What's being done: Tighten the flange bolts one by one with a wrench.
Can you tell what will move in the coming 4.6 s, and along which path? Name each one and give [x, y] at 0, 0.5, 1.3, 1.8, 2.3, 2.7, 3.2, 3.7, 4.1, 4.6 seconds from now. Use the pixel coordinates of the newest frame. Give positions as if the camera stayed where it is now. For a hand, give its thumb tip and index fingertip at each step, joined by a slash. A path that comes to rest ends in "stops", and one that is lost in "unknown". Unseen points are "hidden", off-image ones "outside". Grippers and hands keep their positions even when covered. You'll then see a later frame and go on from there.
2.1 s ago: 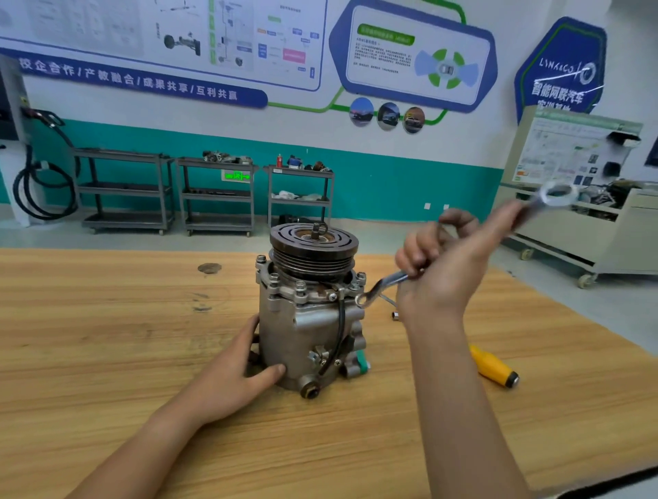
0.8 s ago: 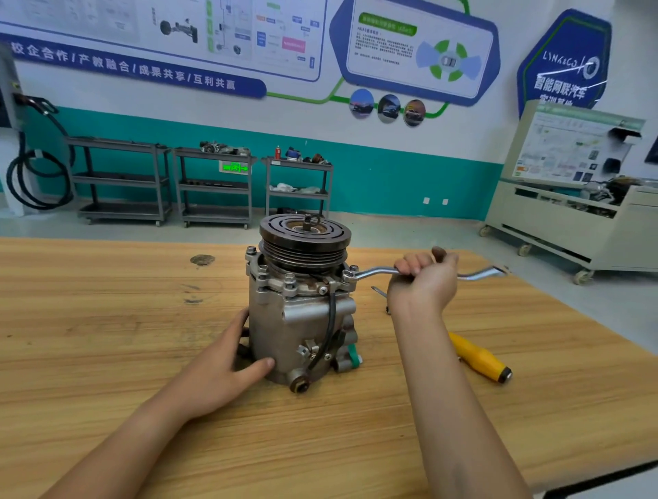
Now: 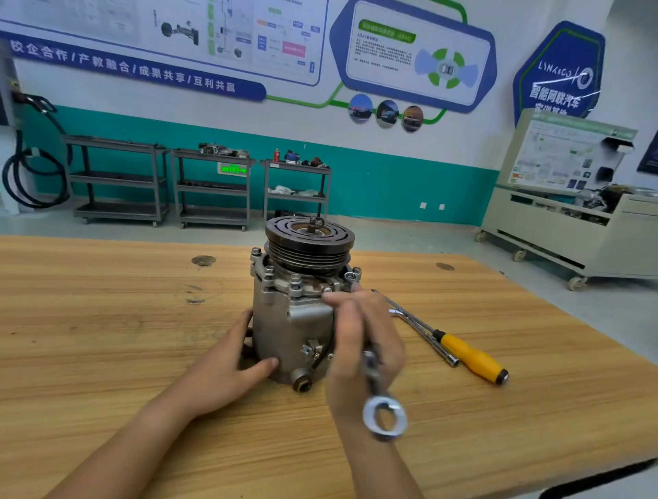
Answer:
silver offset ring wrench: [367, 345] [299, 263] [401, 252] [379, 248] [401, 258] [390, 246] [442, 292] [439, 304] [399, 239] [387, 258]
left hand: [279, 358]/[265, 295] [283, 361]/[273, 321] [279, 359]/[261, 296] stops
right hand: [344, 298]/[317, 303] [277, 211]/[276, 272] [410, 230]/[417, 240] [375, 219]/[391, 235] [405, 234]/[412, 246] [391, 221]/[399, 233] [449, 264]/[444, 273] [447, 253]/[419, 267] [399, 210]/[402, 219] [386, 235]/[398, 245]

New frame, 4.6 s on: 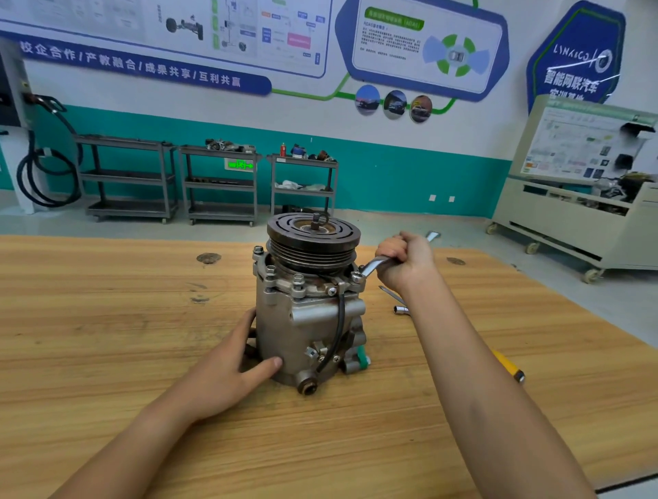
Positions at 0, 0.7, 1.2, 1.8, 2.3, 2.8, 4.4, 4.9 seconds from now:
silver offset ring wrench: [396, 254] [449, 283] [452, 290] [439, 253] [447, 273] [457, 306] hidden hidden
left hand: [282, 357]/[266, 296] [284, 357]/[270, 299] [289, 326]/[232, 241] [316, 329]/[261, 231] [327, 331]/[257, 220] [331, 331]/[257, 217] [332, 329]/[254, 221] unknown
right hand: [395, 230]/[406, 241] [463, 256]/[453, 268] [462, 257]/[454, 271] [443, 231]/[443, 238] [463, 248]/[453, 259] [482, 270]/[443, 279] unknown

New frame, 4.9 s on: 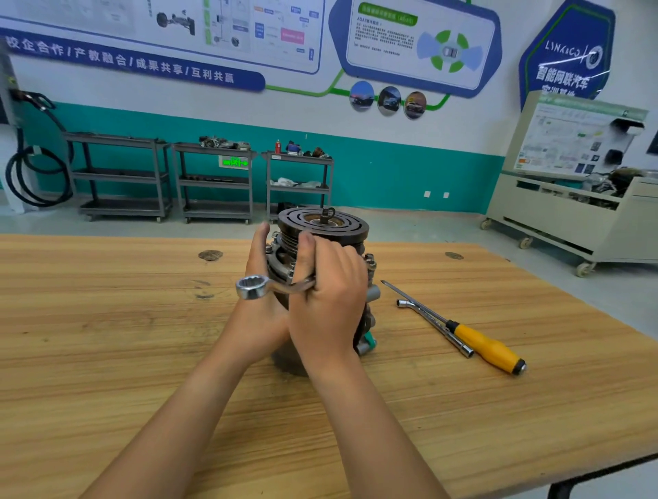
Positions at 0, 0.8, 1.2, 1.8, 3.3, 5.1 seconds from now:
silver offset ring wrench: hidden [509, 174] [417, 217] [394, 223] [395, 242] [456, 269]

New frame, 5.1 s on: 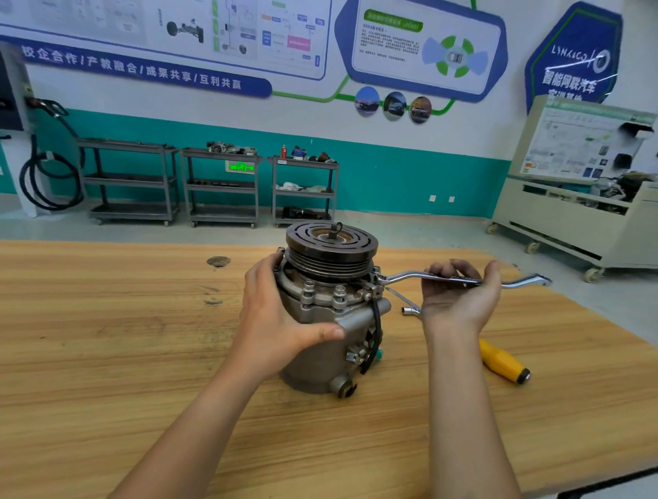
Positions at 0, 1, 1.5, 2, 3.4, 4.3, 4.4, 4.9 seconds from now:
silver offset ring wrench: [461, 280] [480, 293] [415, 302] [335, 313] [420, 358] [386, 342] stops
left hand: [351, 339]/[286, 245] [352, 340]/[290, 243] [351, 336]/[291, 247] [341, 308]/[295, 234] [295, 269]/[288, 245] [270, 252]/[295, 268] [273, 265]/[290, 269] [280, 265]/[281, 275]
right hand: [489, 262]/[455, 265] [512, 265]/[474, 271] unknown

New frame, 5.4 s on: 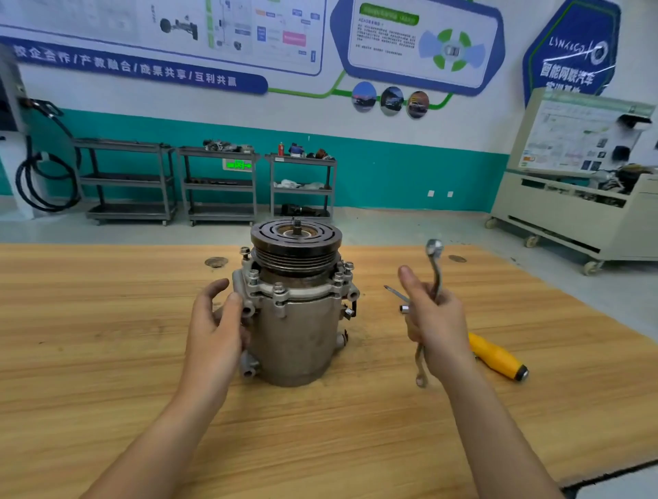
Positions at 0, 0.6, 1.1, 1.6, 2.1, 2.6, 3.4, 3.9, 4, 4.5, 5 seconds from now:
silver offset ring wrench: [430, 312] [399, 236] [383, 235] [442, 289] [288, 306] [438, 209] [377, 241] [431, 274] [440, 288] [336, 332] [321, 265]
left hand: [231, 288]/[232, 275] [254, 300]/[247, 268] [254, 294]/[245, 267] [252, 301]/[247, 271] [258, 299]/[247, 273] [255, 303]/[246, 271] [252, 302]/[249, 269] [252, 303]/[248, 270] [253, 304]/[247, 272] [264, 307]/[242, 267] [257, 307]/[250, 270]
right hand: [400, 264]/[418, 302] [423, 204]/[415, 222] [382, 208]/[398, 223] [465, 256]/[437, 277] [270, 254]/[283, 298] [458, 172]/[450, 188] [370, 213]/[388, 226] [452, 243]/[443, 264] [453, 252]/[444, 282] [311, 282]/[315, 328] [298, 220]/[296, 278]

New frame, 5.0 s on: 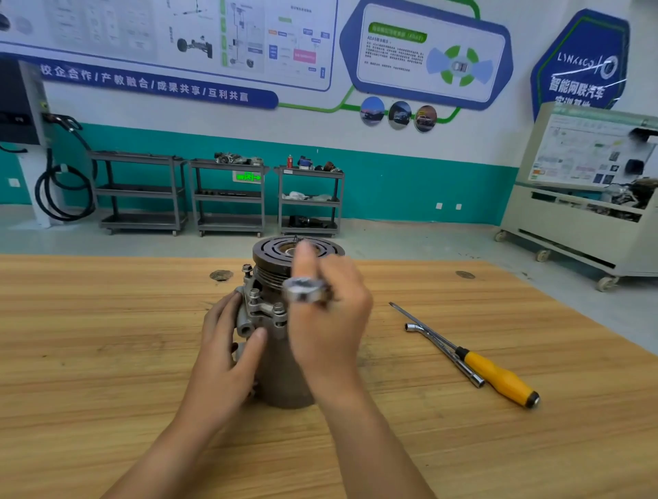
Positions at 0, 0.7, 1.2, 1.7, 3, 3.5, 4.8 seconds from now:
silver offset ring wrench: [321, 289] [406, 257] [387, 241] [372, 252] [272, 322] [459, 192] [437, 294]
right hand: [297, 243]/[295, 302] [415, 230]/[420, 242] [387, 209]/[403, 225] [366, 224]/[386, 239] [254, 286]/[268, 323] [475, 137]/[446, 173] [451, 256]/[446, 284]

